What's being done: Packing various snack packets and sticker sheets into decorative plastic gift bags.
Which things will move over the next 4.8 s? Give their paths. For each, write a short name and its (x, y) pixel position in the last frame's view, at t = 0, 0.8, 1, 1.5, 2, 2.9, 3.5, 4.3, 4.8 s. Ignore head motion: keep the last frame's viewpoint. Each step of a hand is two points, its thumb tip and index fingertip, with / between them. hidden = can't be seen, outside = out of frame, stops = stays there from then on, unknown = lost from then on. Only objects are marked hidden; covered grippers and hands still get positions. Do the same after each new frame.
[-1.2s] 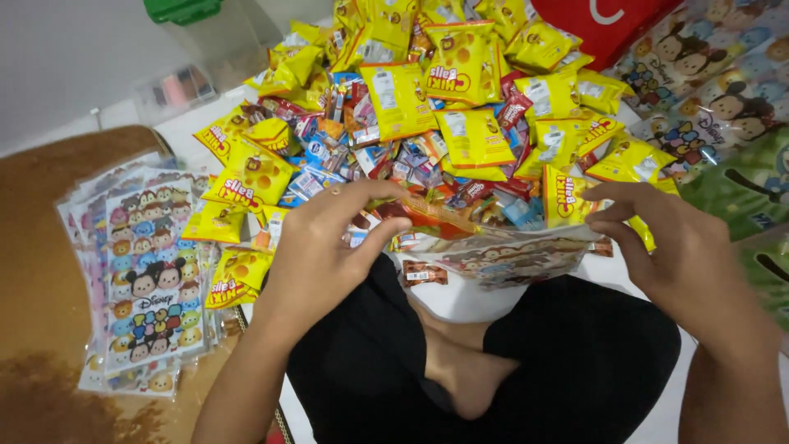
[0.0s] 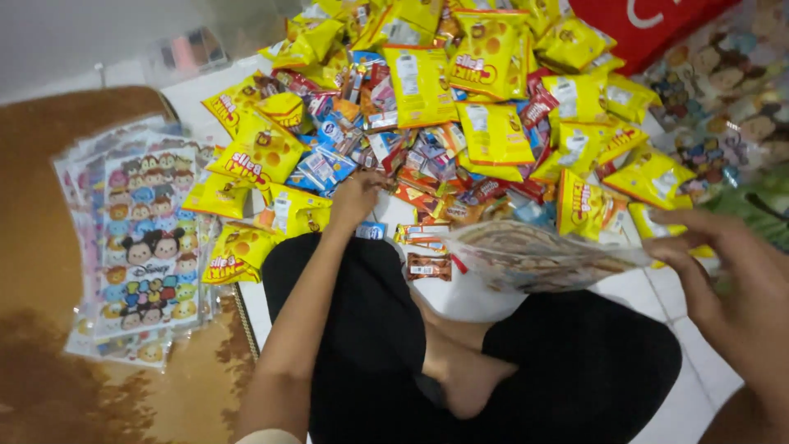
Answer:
Disney Tsum Tsum plastic gift bag: (540, 257) (552, 259) (530, 251) (546, 263) (597, 274) (545, 255) (561, 240) (535, 260) (555, 268)
yellow Chiki Balls snack bag: (297, 212) (297, 212) (297, 212) (297, 212) (297, 212) (298, 221) (280, 187) (512, 173) (512, 213)
small brown snack packet: hidden hidden (375, 188) (501, 234) hidden hidden hidden hidden hidden
left hand: (375, 186)/(386, 178) (397, 191)/(385, 174) (365, 173)/(357, 178) (490, 220)/(463, 212) (598, 229)/(584, 225) (297, 210)/(272, 177) (300, 187)/(281, 176) (438, 186)/(407, 166) (460, 209)/(437, 179)
right hand: (657, 247)/(664, 217) (661, 256)/(665, 225) (644, 249)/(655, 213) (642, 243)/(633, 200) (634, 239)/(623, 202) (675, 238)/(662, 219) (675, 213)/(669, 213) (642, 234)/(644, 197) (649, 234)/(651, 193)

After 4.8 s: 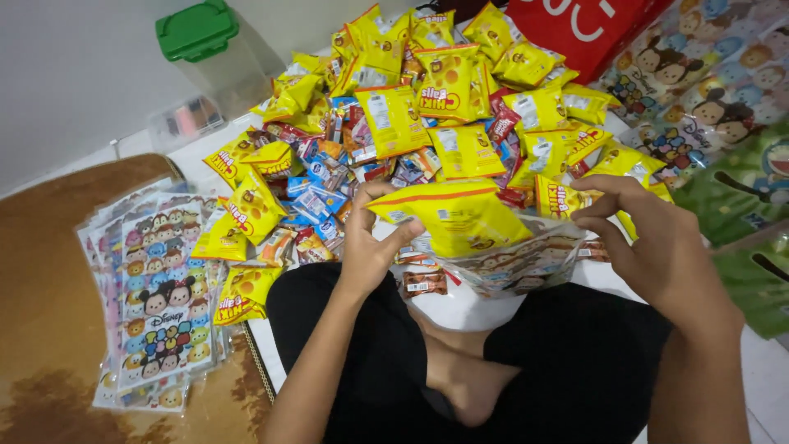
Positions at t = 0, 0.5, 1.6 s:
Disney Tsum Tsum plastic gift bag: (515, 261) (517, 255) (769, 209)
left hand: (419, 220)/(398, 197) (456, 237)/(444, 196) (478, 266)/(478, 248)
right hand: (588, 220)/(581, 184) (599, 218)/(592, 186) outside

